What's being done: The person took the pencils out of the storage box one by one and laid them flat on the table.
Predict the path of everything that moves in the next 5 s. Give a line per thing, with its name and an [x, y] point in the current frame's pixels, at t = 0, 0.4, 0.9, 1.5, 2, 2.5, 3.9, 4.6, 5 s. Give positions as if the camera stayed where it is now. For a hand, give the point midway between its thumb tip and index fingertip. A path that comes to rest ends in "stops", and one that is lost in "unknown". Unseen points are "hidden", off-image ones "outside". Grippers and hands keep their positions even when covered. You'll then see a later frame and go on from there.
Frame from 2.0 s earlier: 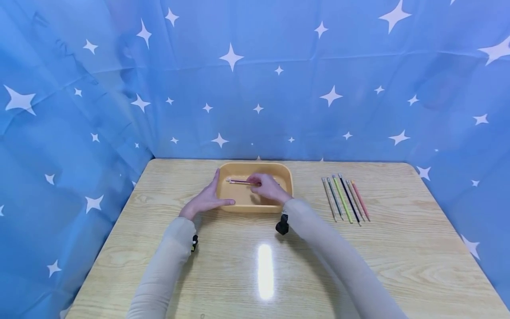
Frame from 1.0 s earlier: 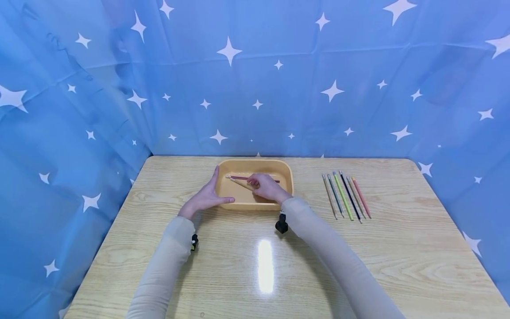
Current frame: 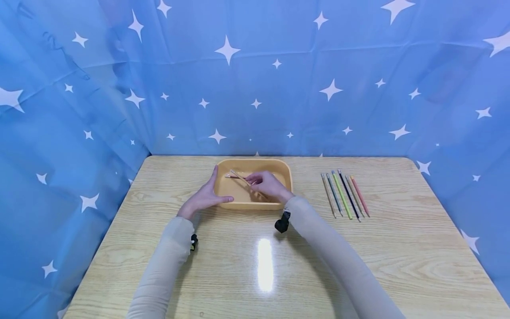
tan pencil: [251, 186] [255, 179] [264, 176] [286, 179] [307, 186] [325, 189] [367, 195] stops
right hand: [254, 185] [259, 179] [268, 175] [291, 177] [312, 183] [329, 185] [373, 193] [371, 192] [370, 185]

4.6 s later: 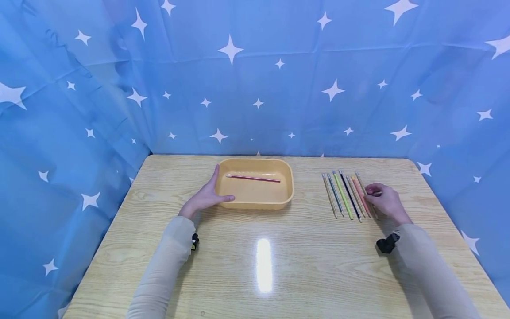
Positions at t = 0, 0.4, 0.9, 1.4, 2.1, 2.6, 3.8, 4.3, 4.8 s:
right hand: [372, 193] [371, 185] [343, 182] [310, 176] [280, 172] [266, 175] [259, 180] [259, 182] [253, 186]

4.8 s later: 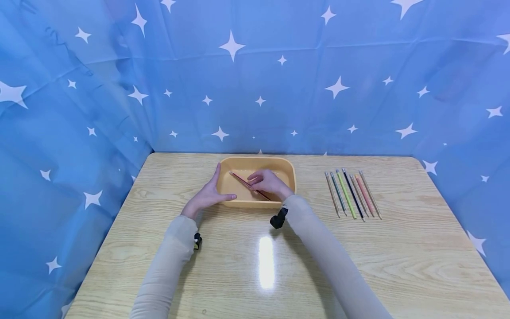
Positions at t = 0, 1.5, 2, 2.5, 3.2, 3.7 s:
dark red pencil: [251, 186] [304, 175] [320, 186] [323, 191] stops
right hand: [255, 185] [309, 174] [324, 183] [331, 188] [331, 190] [335, 188]

